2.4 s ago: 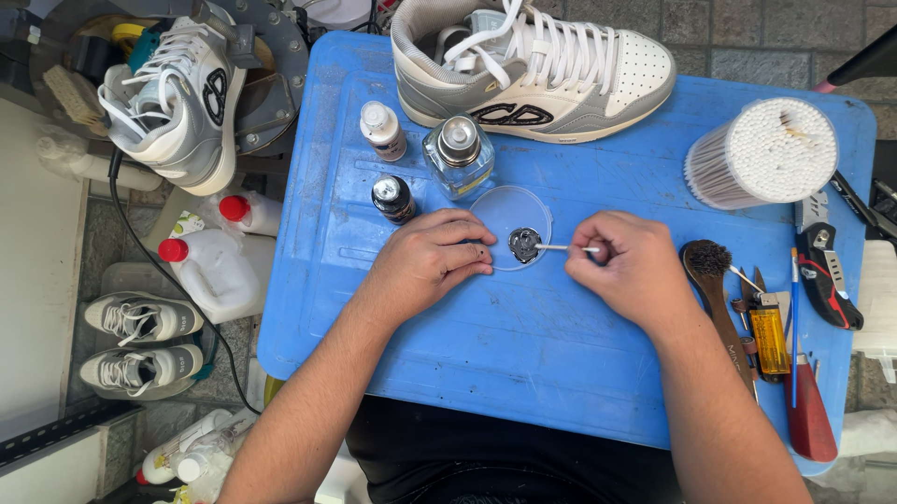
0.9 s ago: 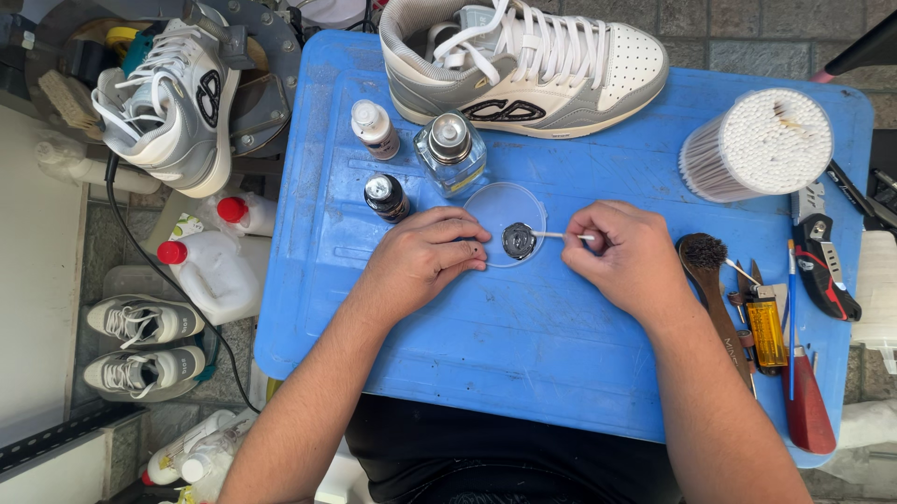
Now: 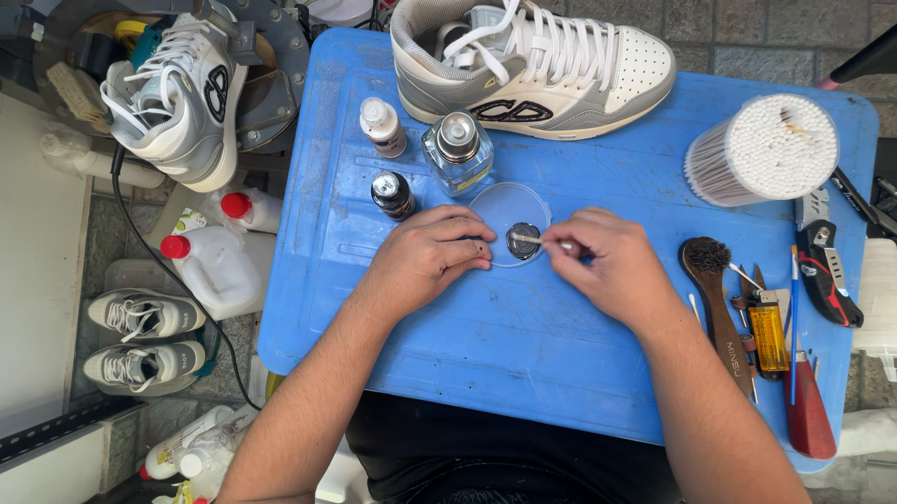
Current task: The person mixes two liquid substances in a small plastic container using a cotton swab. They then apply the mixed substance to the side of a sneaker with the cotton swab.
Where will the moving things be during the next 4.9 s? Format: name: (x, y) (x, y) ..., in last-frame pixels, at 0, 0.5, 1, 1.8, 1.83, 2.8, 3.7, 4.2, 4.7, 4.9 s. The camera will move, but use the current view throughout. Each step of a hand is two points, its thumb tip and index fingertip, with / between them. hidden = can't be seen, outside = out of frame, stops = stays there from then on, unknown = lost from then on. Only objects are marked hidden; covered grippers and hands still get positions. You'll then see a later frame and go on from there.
cotton swab: (537, 241) (556, 231) (561, 240) (557, 249) (561, 243) (539, 242) (557, 235) (553, 238) (540, 245) (528, 233)

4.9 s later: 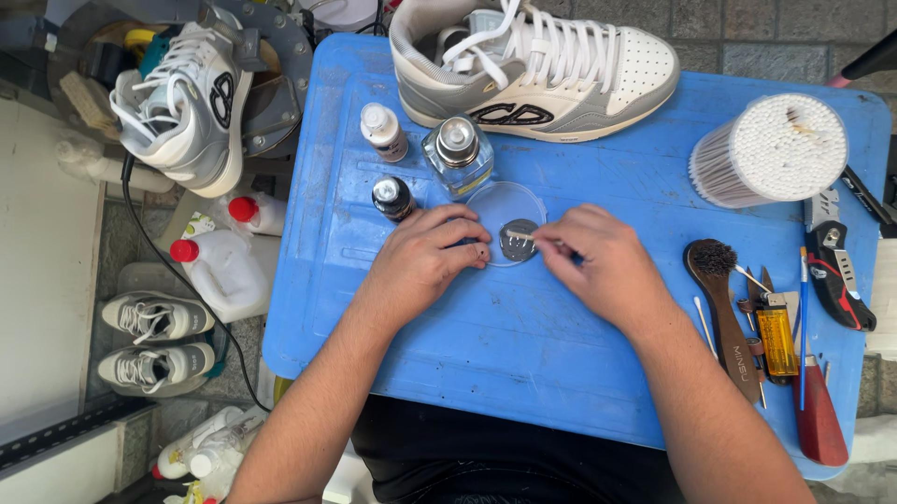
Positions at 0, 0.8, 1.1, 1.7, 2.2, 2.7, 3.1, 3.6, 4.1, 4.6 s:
small white paint bottle with tan label: (384, 134) (384, 134) (384, 134) (384, 134) (384, 134) (384, 134) (380, 132) (524, 228) (569, 216) (568, 217)
small clear bottle cap: (374, 116) (374, 116) (374, 116) (374, 116) (374, 116) (374, 116) (368, 120) (498, 240) hidden hidden
left hand: (479, 264)/(480, 258) (480, 265)/(483, 256) (479, 264)/(482, 256) (480, 264)/(481, 256) (477, 264)/(484, 253) (360, 169)/(339, 140) (379, 137)/(359, 103) (509, 252)/(488, 220) (528, 244)/(508, 216) (504, 235)/(496, 223)
right hand: (551, 250)/(550, 235) (559, 244)/(556, 232) (551, 248)/(551, 233) (550, 254)/(548, 242) (550, 248)/(552, 237) (550, 250)/(548, 231) (553, 251)/(553, 227) (575, 259)/(558, 189) (579, 234)/(580, 191) (582, 232)/(582, 187)

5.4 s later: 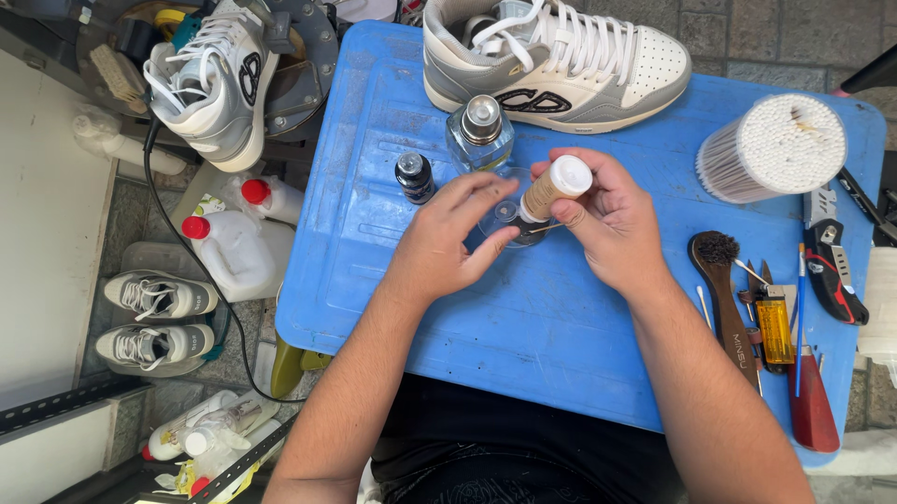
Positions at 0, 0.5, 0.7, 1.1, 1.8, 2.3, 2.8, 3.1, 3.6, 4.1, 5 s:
left hand: (511, 230)/(510, 184) (530, 223)/(521, 180) stops
right hand: (553, 203)/(557, 155) (540, 216)/(544, 167) (537, 215)/(544, 169) (537, 220)/(543, 166) (529, 221)/(536, 177) (530, 221)/(536, 175) (530, 229)/(536, 178) (523, 221)/(534, 182) stops

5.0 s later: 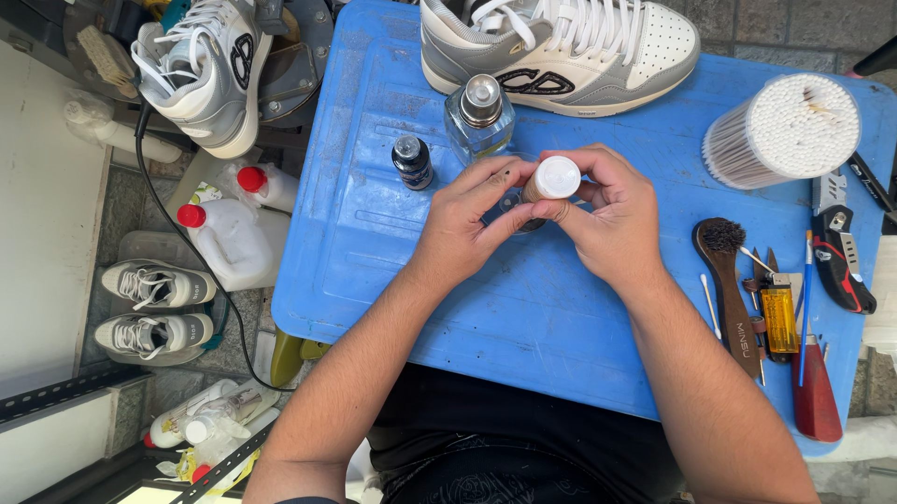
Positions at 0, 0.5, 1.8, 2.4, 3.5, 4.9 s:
small white paint bottle with tan label: (551, 183) (551, 180) (556, 185) (561, 177) (515, 169) (498, 187)
left hand: (538, 214)/(532, 167) (539, 210)/(532, 164) (544, 214)/(538, 168) (531, 199)/(535, 159) (523, 204)/(496, 140) (509, 212)/(481, 172)
right hand: (535, 204)/(547, 161) (537, 204)/(548, 159) (539, 199)/(550, 159) (556, 193)/(563, 145) (571, 230)/(573, 190) (579, 220)/(571, 207)

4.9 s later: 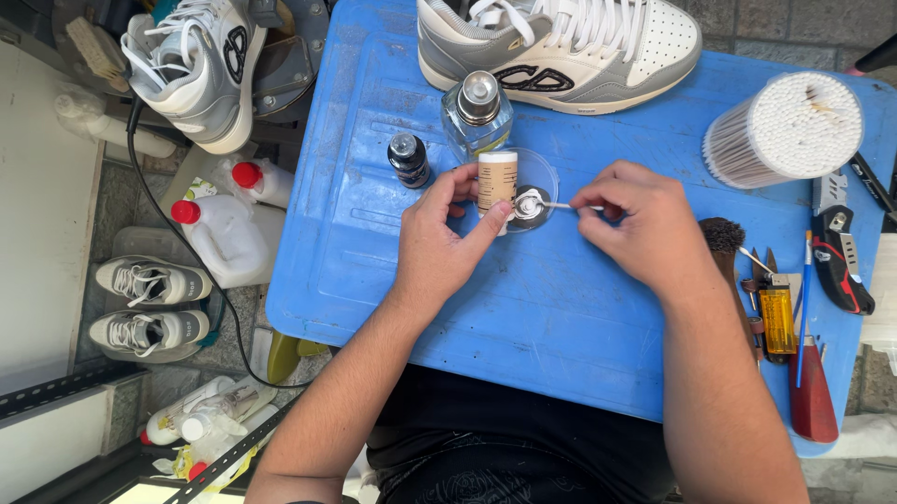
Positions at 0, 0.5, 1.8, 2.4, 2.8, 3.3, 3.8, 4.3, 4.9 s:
cotton swab: (561, 206) (545, 211) (543, 210) (566, 207) (545, 214) (562, 215) (540, 215) (567, 212) (536, 213)

